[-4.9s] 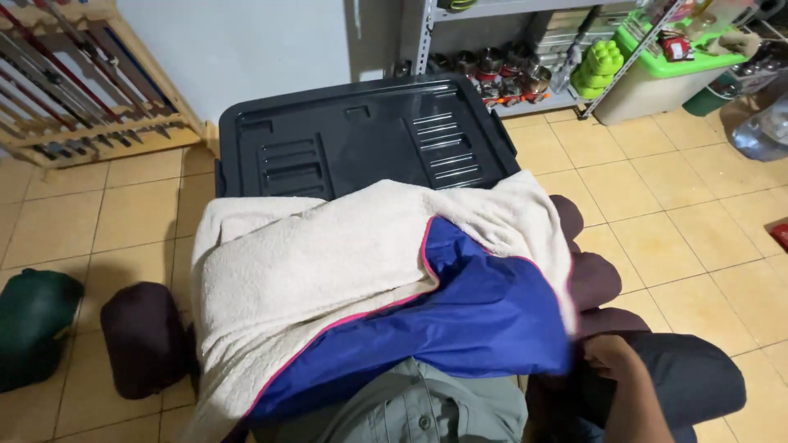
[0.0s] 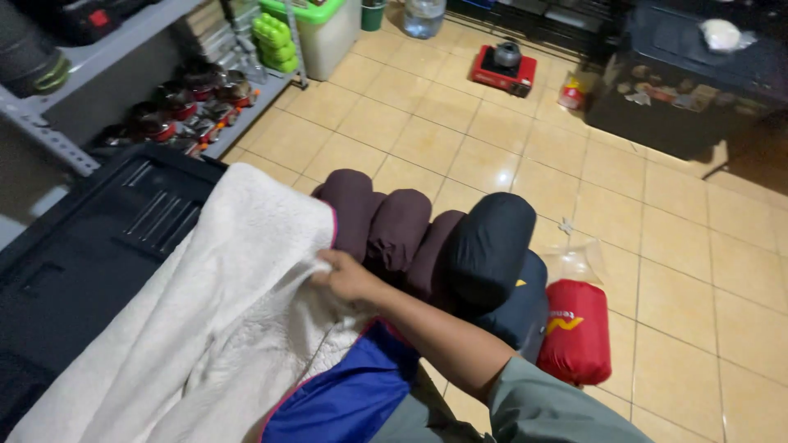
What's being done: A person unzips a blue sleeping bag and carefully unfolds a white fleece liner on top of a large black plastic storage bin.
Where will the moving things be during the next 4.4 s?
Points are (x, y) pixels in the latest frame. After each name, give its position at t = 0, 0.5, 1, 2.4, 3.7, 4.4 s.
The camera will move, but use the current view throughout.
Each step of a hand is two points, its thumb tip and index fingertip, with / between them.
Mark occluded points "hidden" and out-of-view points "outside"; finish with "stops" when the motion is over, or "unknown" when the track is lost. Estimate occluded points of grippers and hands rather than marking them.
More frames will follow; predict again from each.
blue sleeping bag with white fleece lining: (228, 332) (212, 367) outside outside outside outside
right hand: (306, 284)/(303, 275) (351, 256)/(322, 236) (368, 282)/(365, 278) (366, 354)/(320, 340) (335, 341)/(330, 346) (442, 275)/(455, 271)

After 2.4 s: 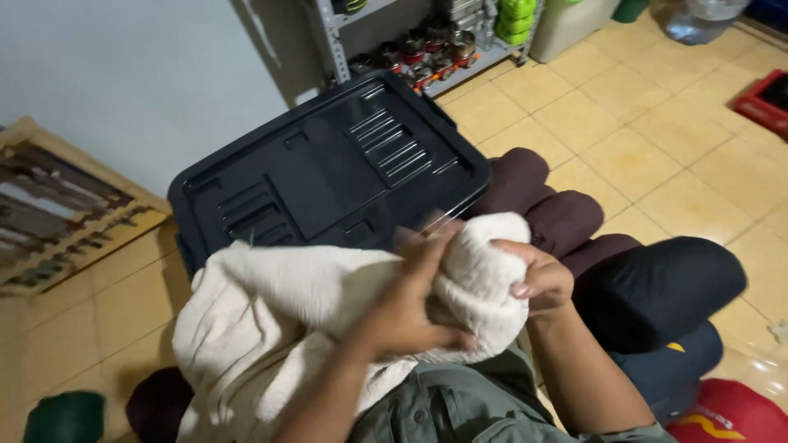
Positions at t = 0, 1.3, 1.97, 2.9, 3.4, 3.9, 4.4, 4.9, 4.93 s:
blue sleeping bag with white fleece lining: (332, 314) (323, 329) (320, 323) (310, 326) (308, 334) (309, 311) (305, 327) stops
left hand: (465, 333)/(448, 244) (414, 294)/(410, 254) (383, 239)/(433, 241) (411, 272)/(426, 276) (413, 285)/(433, 284) (445, 300)/(435, 270) (440, 298)/(432, 288) (440, 301)/(438, 280) (440, 301)/(439, 279)
right hand: (518, 289)/(485, 258) (501, 263)/(492, 266) (609, 275)/(624, 279) (489, 254)/(476, 228) (491, 244)/(447, 249) (459, 271)/(464, 270) (471, 290)/(483, 307) (463, 294)/(453, 266) (464, 293)/(454, 266)

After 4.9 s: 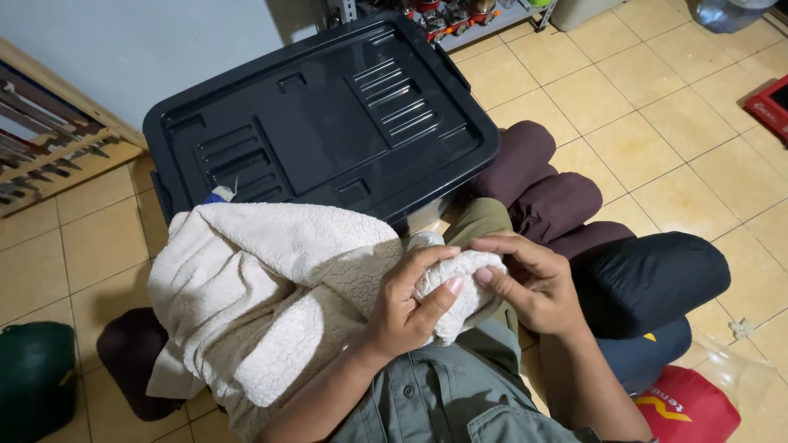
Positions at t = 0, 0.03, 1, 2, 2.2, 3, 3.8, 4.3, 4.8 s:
left hand: (459, 278)/(458, 255) (459, 279)/(459, 254) (474, 281)/(467, 267) (456, 272)/(461, 272) (456, 272)/(460, 272) (459, 275)/(463, 270) (454, 287)/(460, 241) (465, 288)/(455, 249) (462, 278)/(446, 246)
right hand: (480, 273)/(474, 241) (481, 271)/(475, 241) (482, 248)/(480, 235) (473, 278)/(491, 244) (472, 279)/(488, 248) (469, 279)/(485, 237) (461, 287)/(463, 256) (484, 265)/(500, 262) (490, 257)/(506, 243)

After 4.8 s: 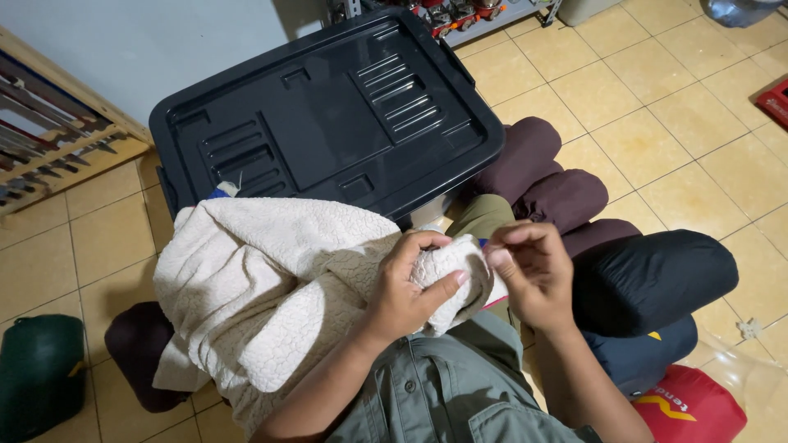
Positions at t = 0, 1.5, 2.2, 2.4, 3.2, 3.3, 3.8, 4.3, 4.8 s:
left hand: (462, 273)/(447, 240) (448, 260)/(445, 260) (452, 265)/(452, 265) (450, 265)/(452, 266) (439, 255)/(442, 260) (439, 254)/(441, 258) (435, 250)/(435, 254) (435, 251)/(429, 229) (429, 252)/(436, 264)
right hand: (491, 252)/(507, 238) (466, 274)/(480, 248) (466, 274)/(481, 246) (468, 274)/(485, 241) (458, 278)/(473, 244) (456, 276)/(466, 248) (499, 248)/(516, 228) (461, 257)/(470, 216) (536, 212)/(565, 184)

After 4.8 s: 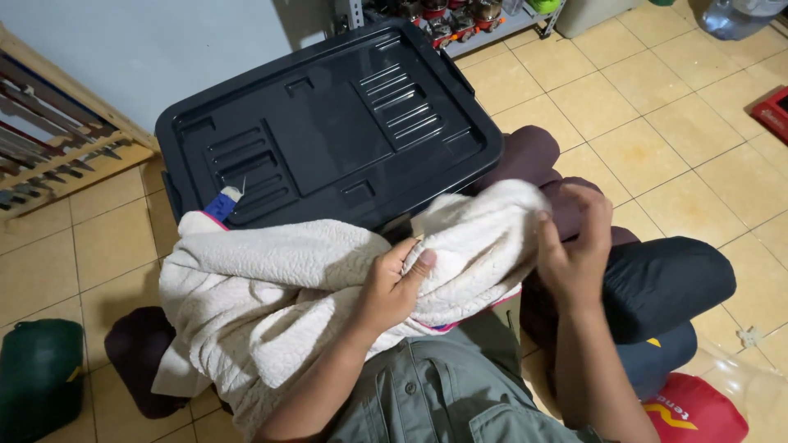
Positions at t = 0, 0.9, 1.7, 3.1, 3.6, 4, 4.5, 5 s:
blue sleeping bag with white fleece lining: (330, 289) (318, 294) (323, 299) (316, 305) stops
left hand: (431, 254)/(437, 266) (405, 237)/(411, 279) (393, 235)/(405, 256) (426, 276)/(427, 268) (417, 268)/(421, 271) (415, 263)/(425, 275) (424, 263)/(426, 278) (419, 257)/(423, 275)
right hand: (534, 216)/(563, 189) (427, 283)/(429, 255) (502, 254)/(495, 240) (445, 245)/(433, 250) (426, 279)/(426, 273) (428, 276)/(427, 270) (440, 275)/(440, 278) (436, 275)/(431, 268)

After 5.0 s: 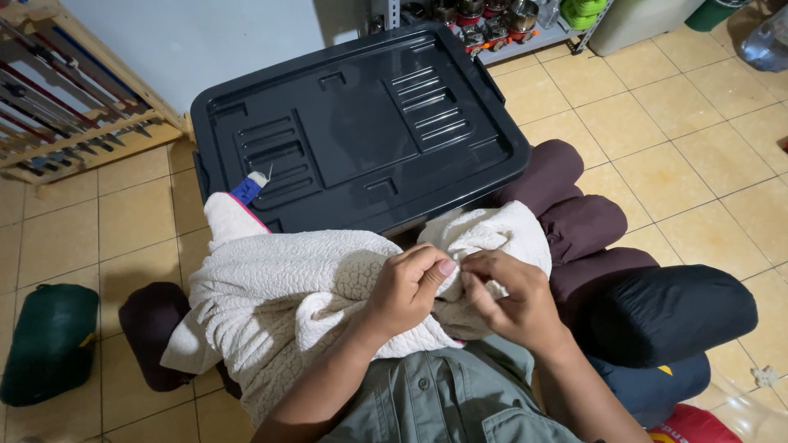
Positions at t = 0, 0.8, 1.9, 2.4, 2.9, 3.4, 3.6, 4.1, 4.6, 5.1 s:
blue sleeping bag with white fleece lining: (342, 295) (342, 296) (365, 297) (366, 297) (335, 297) stops
left hand: (449, 256)/(450, 274) (443, 251)/(448, 264) (387, 215)/(410, 226) (392, 226)/(406, 240) (438, 274)/(433, 245) (435, 269)/(440, 269) (433, 264)/(438, 270) (439, 273)/(439, 267) (442, 281)/(442, 273) (441, 274)/(442, 271)
right hand: (464, 275)/(459, 268) (454, 280)/(462, 253) (486, 256)/(475, 238) (427, 259)/(422, 227) (466, 249)/(464, 261) (468, 256)/(476, 244) (443, 283)/(444, 277) (448, 276)/(446, 279) (450, 278)/(453, 285) (471, 268)/(472, 274)

